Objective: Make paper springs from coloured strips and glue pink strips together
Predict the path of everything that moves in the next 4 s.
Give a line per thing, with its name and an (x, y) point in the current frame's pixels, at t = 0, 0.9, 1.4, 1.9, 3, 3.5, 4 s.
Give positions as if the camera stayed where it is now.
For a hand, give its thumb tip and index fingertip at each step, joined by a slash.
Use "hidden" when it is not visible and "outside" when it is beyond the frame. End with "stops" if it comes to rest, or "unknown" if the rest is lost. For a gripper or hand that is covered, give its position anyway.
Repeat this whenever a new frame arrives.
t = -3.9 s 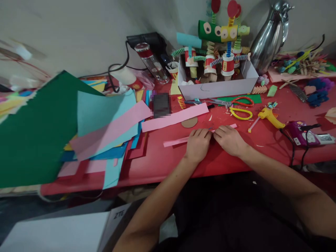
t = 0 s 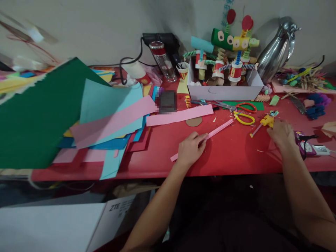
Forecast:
yellow hot glue gun: (269, 121) (242, 132) (234, 136) (230, 137) (202, 157) (195, 162) (193, 162)
left hand: (204, 140)/(206, 134) (204, 139)/(206, 135) (204, 140)/(206, 135) (192, 144)/(199, 140) (175, 152)/(182, 149) (170, 156)/(177, 153) (172, 155)/(176, 153)
right hand: (269, 127)/(272, 123) (237, 138)/(246, 146) (231, 140)/(232, 147) (226, 141)/(225, 144) (201, 163)/(204, 163) (194, 168)/(197, 166) (192, 169)/(195, 168)

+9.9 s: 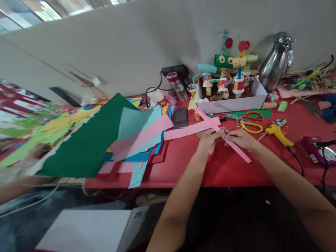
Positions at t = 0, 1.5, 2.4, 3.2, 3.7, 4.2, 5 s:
narrow folded pink paper strip: (223, 136) (233, 125) (222, 123) (226, 123) (218, 126) (209, 137) (209, 139)
left hand: (223, 130)/(221, 128) (205, 116)/(204, 125) (211, 120)/(210, 122) (209, 120)/(208, 125) (191, 126)/(188, 130) (180, 141)/(182, 138) (194, 128)/(198, 124)
right hand: (224, 136)/(225, 141) (235, 122)/(237, 124) (242, 118)/(243, 123) (244, 117)/(245, 120) (241, 119)/(243, 119) (233, 129)/(232, 130) (228, 134)/(225, 134)

